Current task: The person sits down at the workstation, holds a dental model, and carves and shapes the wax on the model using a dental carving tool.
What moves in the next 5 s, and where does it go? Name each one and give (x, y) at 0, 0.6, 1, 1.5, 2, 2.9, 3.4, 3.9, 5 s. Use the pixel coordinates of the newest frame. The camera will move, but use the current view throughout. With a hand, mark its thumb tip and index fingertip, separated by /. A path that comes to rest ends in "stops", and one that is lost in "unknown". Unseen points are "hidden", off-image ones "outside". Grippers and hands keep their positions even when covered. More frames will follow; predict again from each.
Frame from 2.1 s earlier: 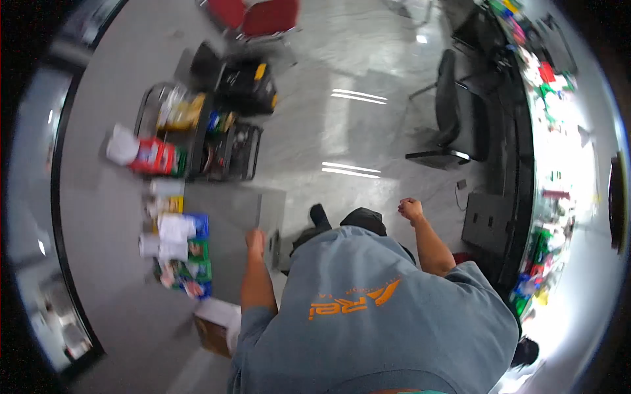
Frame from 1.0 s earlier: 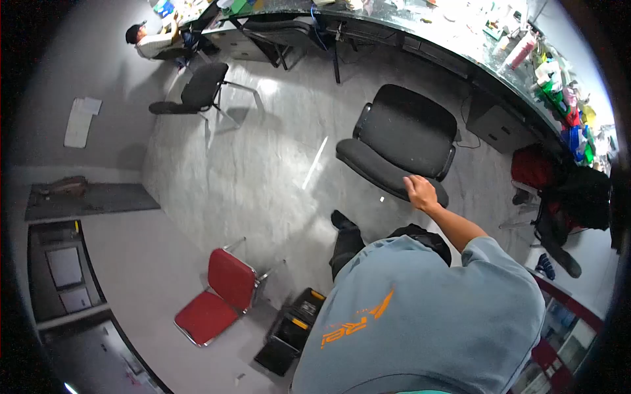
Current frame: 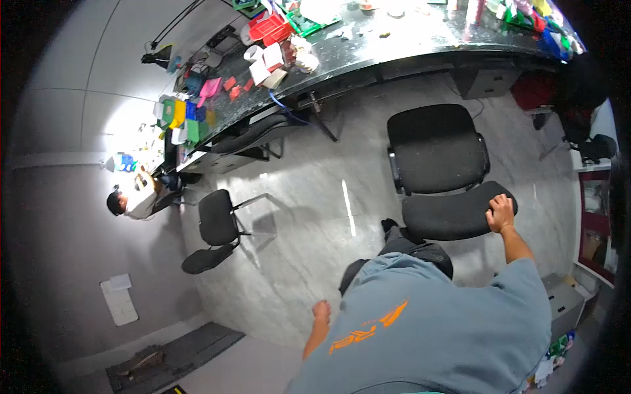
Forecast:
left hand: (330, 295)/(333, 296) (323, 191)/(322, 190) (329, 112)/(327, 91) (342, 77)/(337, 49) (341, 75)/(337, 49) (401, 114)/(400, 113) (385, 123)/(385, 123) (383, 115)/(381, 116) (376, 77)/(377, 83)
right hand: (490, 211)/(492, 207) (498, 199)/(498, 201) (409, 116)/(412, 107) (363, 56)/(365, 44) (364, 56)/(366, 44) (372, 63)/(367, 48) (372, 65)/(365, 49) (370, 65)/(361, 54) (453, 52)/(453, 52)

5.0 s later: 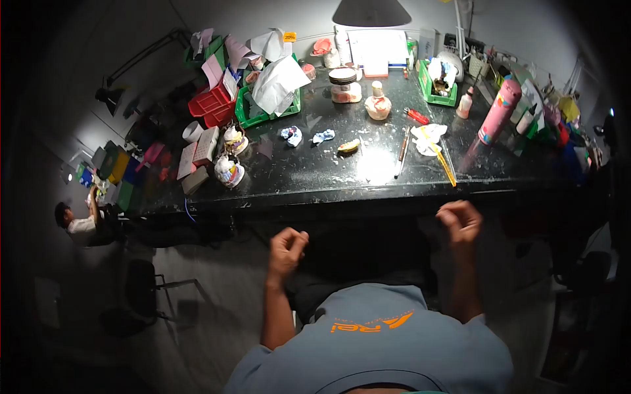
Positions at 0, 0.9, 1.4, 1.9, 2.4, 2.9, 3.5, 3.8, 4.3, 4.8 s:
left hand: (303, 234)/(303, 243) (466, 382)/(514, 325) unknown

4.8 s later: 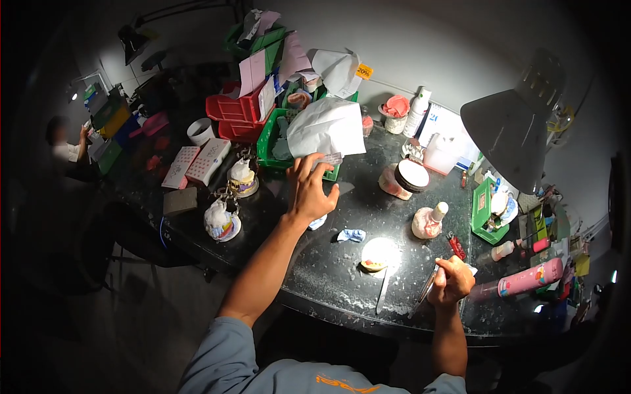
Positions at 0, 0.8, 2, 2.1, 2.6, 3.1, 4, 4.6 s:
creased white paper sheet: (326, 127) (327, 130) (330, 134) (331, 136) (330, 140) stops
left hand: (334, 187)/(331, 170) (317, 173)/(306, 156) (302, 157)/(298, 154) (309, 161)/(300, 160) (323, 173)/(315, 173) (306, 156)/(299, 174) (327, 188)/(311, 206) (283, 318)/(275, 326)
right hand: (442, 269)/(439, 260) (441, 269)/(439, 261) (440, 268)/(438, 262) (440, 270)/(438, 263) (438, 270)/(438, 264) (439, 270)/(438, 264) (482, 338)/(492, 309) (451, 392)/(450, 386)

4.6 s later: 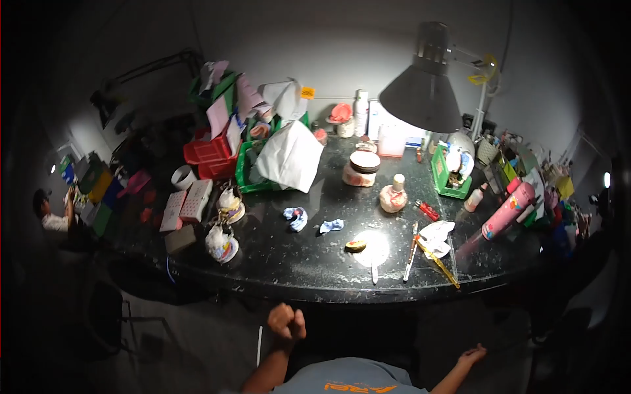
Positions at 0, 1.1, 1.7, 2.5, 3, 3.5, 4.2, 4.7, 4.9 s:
tall pink bottle: (508, 211) (508, 211) (508, 211) (508, 211) (511, 203) (492, 164) stops
left hand: (294, 310)/(289, 320) (295, 340)/(291, 339) (336, 281)/(332, 276) (317, 313)/(310, 305) (332, 307)/(330, 299) (383, 341)/(386, 337) (414, 366)/(432, 350) (445, 349)/(416, 340) (414, 249)/(385, 250)
right hand: (484, 347)/(480, 342) (409, 353)/(411, 350) (410, 356)/(412, 354) (514, 315)/(511, 318) (490, 225)/(504, 212) (476, 185)/(485, 180) (503, 202)/(507, 195) (469, 241)/(470, 241) (426, 244)/(425, 244)

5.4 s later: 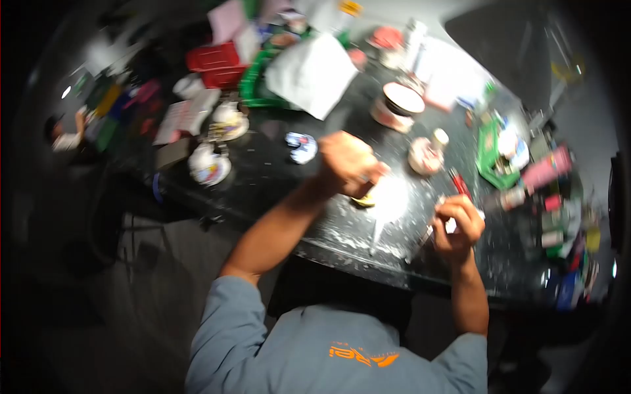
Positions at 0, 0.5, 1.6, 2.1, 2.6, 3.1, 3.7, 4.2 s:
yellow dental model with wax: (363, 200) (363, 200) (363, 200) (371, 199) (369, 198) (365, 196) (372, 191) (373, 189)
wooden-handled wax knife: (429, 229) (429, 229) (429, 229) (422, 234) (435, 230) (437, 197) stops
flat metal carving tool: (380, 223) (380, 223) (380, 223) (380, 223) (380, 223) (380, 223) (380, 223) (391, 232)
left hand: (380, 168)/(369, 169) (371, 152)/(355, 156) (372, 172)/(376, 165) (379, 196)/(382, 180) (371, 188)/(376, 171) (364, 204)/(371, 190) (372, 202)/(375, 188) (375, 200)/(378, 188)
right hand: (439, 217)/(440, 212) (449, 201)/(449, 199) (450, 205)/(452, 202) (438, 228)/(435, 218) (451, 212)/(446, 209) (444, 212)/(442, 206) (422, 234)/(419, 225) (407, 247)/(409, 241)

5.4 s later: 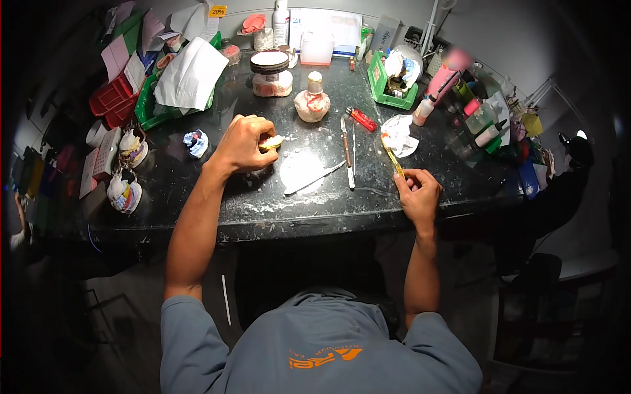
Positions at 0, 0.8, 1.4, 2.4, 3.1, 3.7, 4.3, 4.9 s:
yellow dental model with wax: (271, 143) (282, 141) (286, 145) (289, 176) (290, 177) (294, 175) (287, 175) (287, 175)
wooden-handled wax knife: (347, 152) (352, 136) hidden (347, 129) stops
wax-stained glass spirit lamp: (312, 105) (312, 105) (312, 105) (303, 123) stops
small white lamp cap: (314, 81) (314, 81) (314, 81) (305, 98) (306, 97) (344, 87) (338, 114) (338, 114)
red lighter: (362, 119) (362, 119) (362, 119) (362, 119) (362, 119) (358, 116) (354, 112) (355, 91)
jar with black-rimmed lid: (271, 74) (271, 74) (271, 74) (271, 74) (271, 74) (271, 74) (270, 74) (289, 81)
left hand: (271, 150)/(268, 140) (280, 151)/(279, 138) (286, 154)/(284, 143) (285, 187)/(285, 170) (290, 191)/(286, 170) (294, 177)/(286, 165) (266, 92)/(256, 72) (290, 103)/(282, 83)
right hand: (399, 176)/(405, 172) (357, 169)/(357, 163) (321, 121)/(332, 90) (300, 135)/(308, 105) (304, 108)/(306, 95) (336, 93)/(344, 90) (360, 114)/(358, 103) (361, 95)/(358, 82)

